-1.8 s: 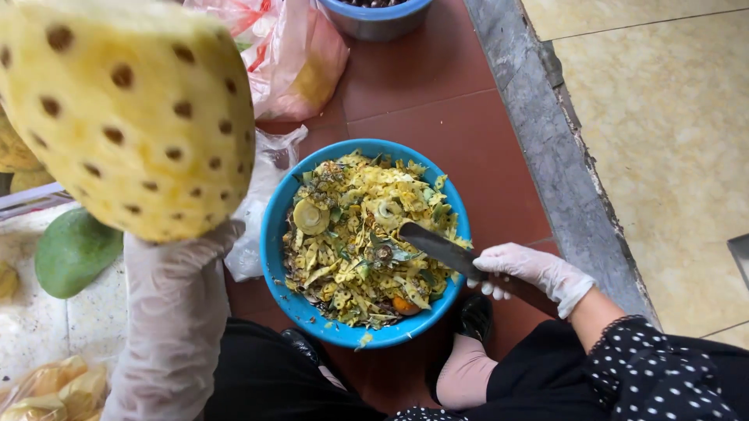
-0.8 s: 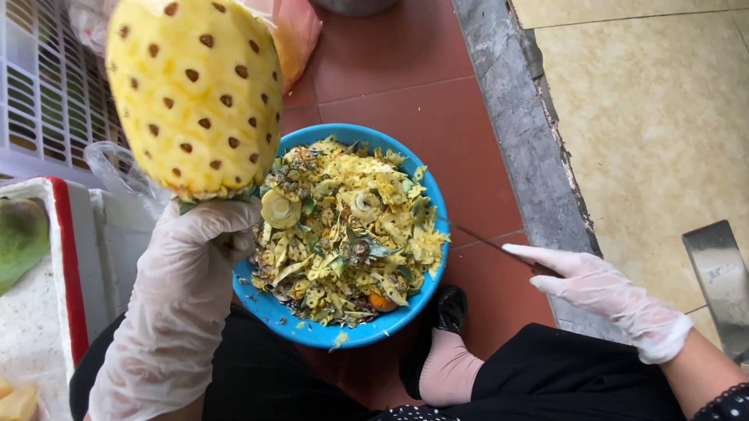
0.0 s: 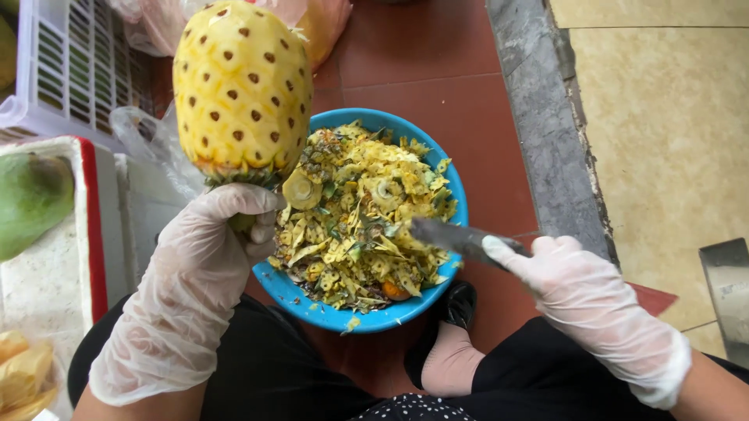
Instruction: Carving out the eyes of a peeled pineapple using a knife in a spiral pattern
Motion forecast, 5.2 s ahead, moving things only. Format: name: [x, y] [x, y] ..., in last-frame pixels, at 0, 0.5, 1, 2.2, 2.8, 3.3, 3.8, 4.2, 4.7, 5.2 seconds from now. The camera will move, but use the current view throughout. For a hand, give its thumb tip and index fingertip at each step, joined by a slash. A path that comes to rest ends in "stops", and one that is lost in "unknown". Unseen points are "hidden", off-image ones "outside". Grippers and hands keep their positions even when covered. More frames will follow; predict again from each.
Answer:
peeled yellow pineapple: [243, 91] [233, 100] [232, 109] [228, 132] [231, 127] [249, 117] [272, 125] [296, 134] [327, 140] [339, 148]
dark broad-bladed knife with wooden handle: [515, 253] [549, 292] [551, 296] [427, 321] [432, 304] [523, 212] [504, 201] [465, 229] [401, 233] [463, 220]
left hand: [270, 204]/[266, 201] [256, 213]/[261, 211] [256, 222]/[253, 222] [256, 227]/[246, 214] [253, 226]/[242, 224] [268, 223]/[255, 228] [284, 218]/[267, 225] [298, 223]/[281, 219] [310, 232]/[313, 209] [299, 246]/[313, 238]
right hand: [542, 271]/[490, 240] [561, 308]/[530, 278] [553, 307]/[528, 281] [434, 333]/[406, 308] [457, 310]/[411, 292] [541, 226]/[508, 193] [519, 221]/[492, 177] [467, 242]/[439, 216] [403, 248]/[401, 258] [469, 229]/[441, 244]

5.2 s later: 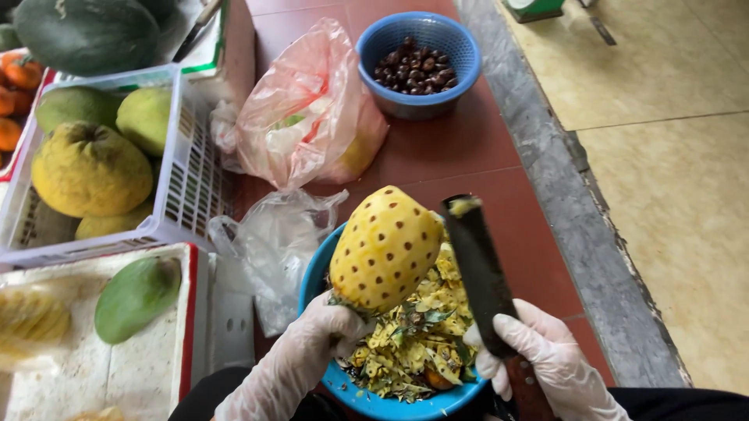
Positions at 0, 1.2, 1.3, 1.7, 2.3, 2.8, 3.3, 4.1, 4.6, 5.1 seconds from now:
peeled yellow pineapple: [385, 250] [369, 281] [366, 283] [358, 275] [399, 247] [406, 247] [402, 238] [403, 251] [402, 257] [405, 227]
dark broad-bladed knife with wooden handle: [494, 310] [491, 362] [513, 346] [520, 323] [546, 362] [561, 347] [621, 360] [468, 328] [451, 326] [448, 292]
left hand: [354, 333]/[364, 326] [341, 354]/[365, 345] [337, 356]/[362, 348] [332, 363]/[355, 350] [368, 344]/[365, 345] [373, 334]/[362, 352] [376, 324]/[382, 335] [383, 328]/[382, 315] [375, 333]/[391, 309] [381, 303]/[386, 288]
right hand: [499, 318]/[476, 332] [499, 372]/[492, 385] [514, 346]/[501, 358] [526, 326]/[516, 348] [538, 355]/[549, 372] [562, 363]/[532, 322] [625, 366]/[593, 327] [466, 337]/[466, 351] [450, 334]/[446, 349] [448, 302]/[455, 319]

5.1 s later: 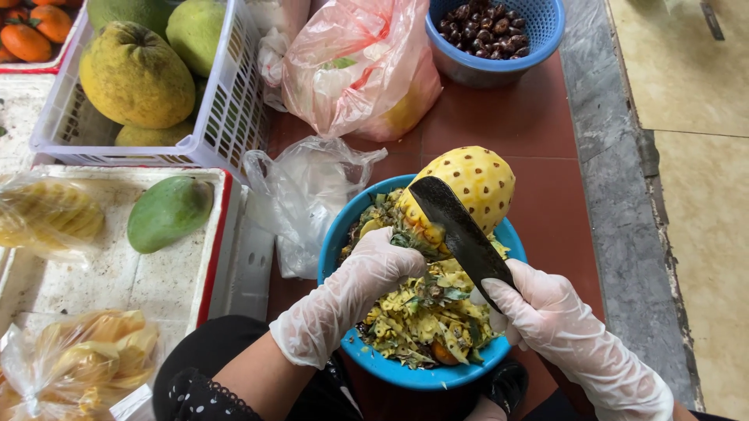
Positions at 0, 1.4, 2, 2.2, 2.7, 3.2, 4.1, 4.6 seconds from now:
peeled yellow pineapple: [460, 196] [492, 194] [502, 208] [502, 210] [491, 202] [500, 207] [476, 180] [480, 188]
dark broad-bladed knife with wooden handle: [489, 275] [540, 289] [533, 291] [519, 287] [504, 272] [485, 265] [509, 273] [502, 273]
left hand: [419, 271]/[424, 257] [450, 263]/[434, 253] [442, 276]/[430, 261] [448, 278]/[429, 268] [445, 274]/[431, 264] [457, 275]/[444, 271] [444, 254]/[444, 239] [445, 257]/[438, 245]
right hand: [488, 285]/[490, 303] [544, 300]/[530, 317] [539, 305]/[537, 325] [521, 303]/[534, 314] [511, 291]/[513, 290] [487, 286]/[497, 289] [508, 286]/[511, 311] [500, 285]/[500, 308]

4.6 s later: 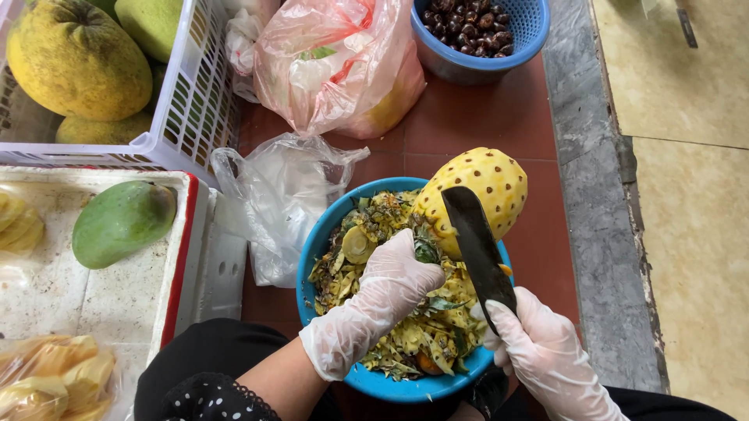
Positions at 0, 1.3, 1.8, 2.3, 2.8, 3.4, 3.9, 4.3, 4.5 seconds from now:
peeled yellow pineapple: [472, 200] [474, 222] [485, 217] [513, 243] [510, 245] [513, 242] [488, 219] [494, 218] [501, 224]
dark broad-bladed knife with wooden handle: [493, 290] [441, 271] [545, 307] [553, 329] [519, 309] [495, 298] [468, 293] [552, 316] [563, 329]
left hand: [435, 274]/[426, 259] [438, 262]/[425, 252] [437, 282]/[433, 270] [445, 310]/[429, 312] [448, 313]/[446, 321] [461, 319]/[431, 321] [445, 301]/[449, 297] [432, 294]/[413, 307] [432, 299]/[420, 314]
right hand: [490, 302]/[490, 326] [448, 290]/[461, 290] [541, 322]/[521, 335] [558, 345]/[539, 360] [529, 336]/[537, 343] [495, 322]/[499, 323] [493, 314]/[491, 307] [553, 332]/[535, 344] [568, 343]/[553, 355]

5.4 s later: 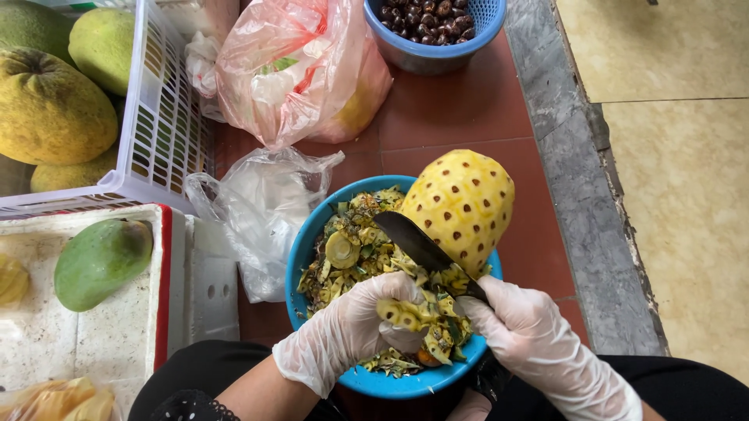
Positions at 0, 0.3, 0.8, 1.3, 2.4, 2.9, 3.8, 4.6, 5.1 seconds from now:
peeled yellow pineapple: [458, 212] [439, 198] [443, 195] [504, 235] [516, 216] [513, 209] [464, 183] [479, 207] [487, 215]
dark broad-bladed knife with wooden handle: [462, 278] [456, 299] [556, 255] [523, 247] [543, 252] [556, 257] [536, 278] [509, 285] [522, 289]
left hand: [414, 299]/[411, 312] [421, 292]/[445, 266] [428, 293]/[427, 269] [422, 305]/[427, 252] [447, 262]/[432, 196] [444, 234]/[441, 186] [439, 268]/[433, 226] [432, 293]/[441, 256] [440, 299]/[447, 268]
right hand: [463, 305]/[469, 305] [466, 314]/[468, 294] [528, 250]/[502, 230] [548, 225]/[492, 226] [602, 223]/[521, 218] [613, 233]/[519, 226] [539, 284]/[523, 306] [514, 305]/[535, 317] [524, 303]/[537, 324]

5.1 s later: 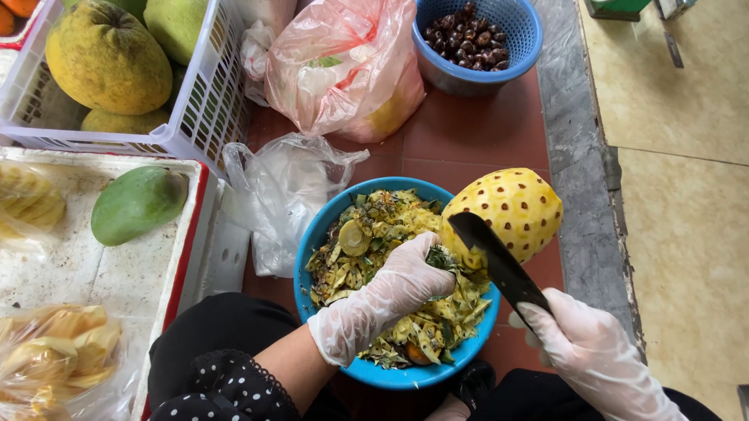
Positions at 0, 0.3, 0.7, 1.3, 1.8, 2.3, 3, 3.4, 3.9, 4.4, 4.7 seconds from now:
peeled yellow pineapple: [502, 219] [500, 223] [491, 220] [498, 212] [507, 229] [501, 223] [505, 226] [479, 199] [483, 200] [482, 197] [476, 195]
dark broad-bladed knife with wooden handle: [523, 295] [498, 280] [468, 265] [547, 307] [558, 312] [550, 308] [494, 285] [515, 290] [507, 296] [562, 322] [541, 327]
left hand: [448, 288]/[457, 263] [450, 291]/[460, 266] [451, 291]/[459, 270] [453, 280]/[458, 252] [447, 293]/[459, 265] [448, 289]/[449, 268] [452, 300]/[446, 285] [449, 274]/[453, 245] [452, 272]/[452, 247] [443, 273]/[446, 245] [441, 271]/[444, 239]
right hand: [523, 307]/[532, 330] [497, 297]/[509, 304] [478, 291]/[486, 289] [546, 313]/[533, 330] [561, 323]/[553, 346] [551, 327]/[559, 337] [490, 306]/[495, 298] [513, 311]/[527, 320] [508, 312]/[526, 325] [571, 346]/[563, 333] [565, 340]/[563, 338]

